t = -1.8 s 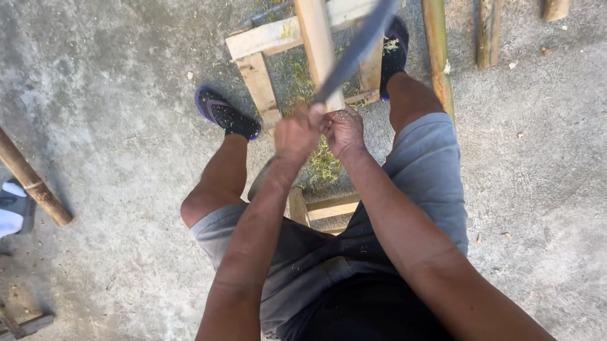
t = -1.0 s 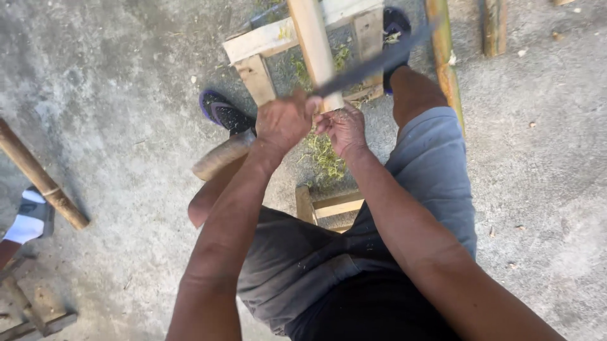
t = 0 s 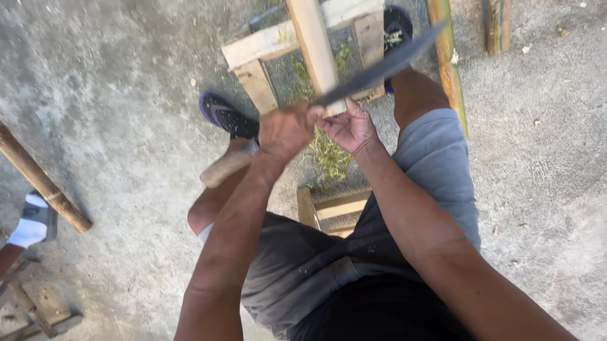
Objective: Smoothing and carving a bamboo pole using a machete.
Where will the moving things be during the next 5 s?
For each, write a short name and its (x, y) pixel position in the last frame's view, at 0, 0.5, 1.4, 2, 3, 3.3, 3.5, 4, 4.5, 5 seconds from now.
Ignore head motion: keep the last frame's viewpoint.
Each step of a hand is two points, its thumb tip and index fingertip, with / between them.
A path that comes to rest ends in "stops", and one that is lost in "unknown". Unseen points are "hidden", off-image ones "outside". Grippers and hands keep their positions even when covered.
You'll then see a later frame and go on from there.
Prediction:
machete with wooden handle: (333, 96) (335, 100) (314, 69) (317, 67) (322, 75) (347, 103) (338, 85) (327, 77) (325, 69) (340, 94)
left hand: (322, 105)/(305, 112) (324, 110)/(308, 115) (308, 87)/(294, 101) (307, 82)/(291, 93) (318, 99)/(304, 109) (332, 121)/(319, 118) (323, 106)/(312, 115) (320, 104)/(306, 115) (314, 85)/(299, 96) (321, 104)/(307, 110)

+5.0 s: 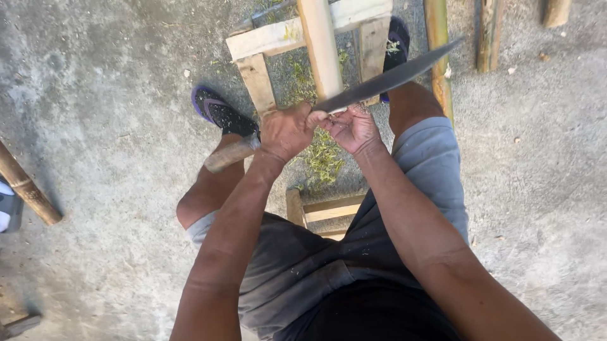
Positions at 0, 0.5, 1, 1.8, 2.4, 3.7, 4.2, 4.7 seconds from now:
machete with wooden handle: (340, 100) (324, 92) (314, 75) (326, 96) (332, 73) (238, 99) (232, 113) (233, 126)
pale scraped bamboo pole: (322, 47) (322, 39) (319, 41) (325, 32) (322, 35) (318, 4) (300, 1) outside
left hand: (322, 108)/(305, 113) (319, 108)/(304, 110) (310, 86)/(294, 96) (316, 96)/(299, 102) (319, 93)/(303, 104) (248, 125)/(260, 141) (242, 127)/(253, 140) (246, 137)/(254, 149)
right hand: (349, 94)/(334, 92) (345, 87)/(330, 86) (347, 83)/(327, 86) (350, 82)/(335, 82) (349, 79)/(332, 81) outside (301, 62)/(325, 7) (334, 92)/(334, 74)

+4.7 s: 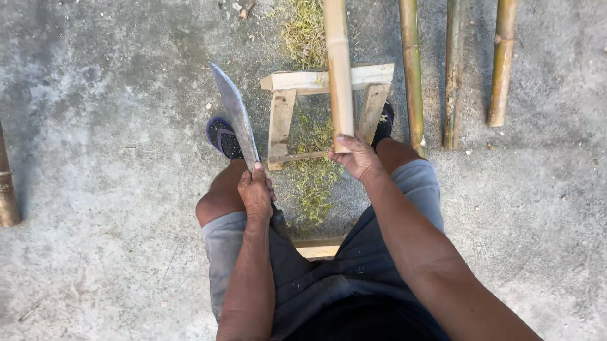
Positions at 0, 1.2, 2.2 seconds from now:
machete with wooden handle: (249, 152) (260, 153) (332, 67)
pale scraped bamboo pole: (339, 66) (338, 60) (338, 81)
left hand: (258, 163)/(263, 176) (262, 166)/(269, 178) (330, 71)/(316, 78)
right hand: (340, 139)/(339, 128) (352, 135)/(333, 141) (341, 162)/(333, 154)

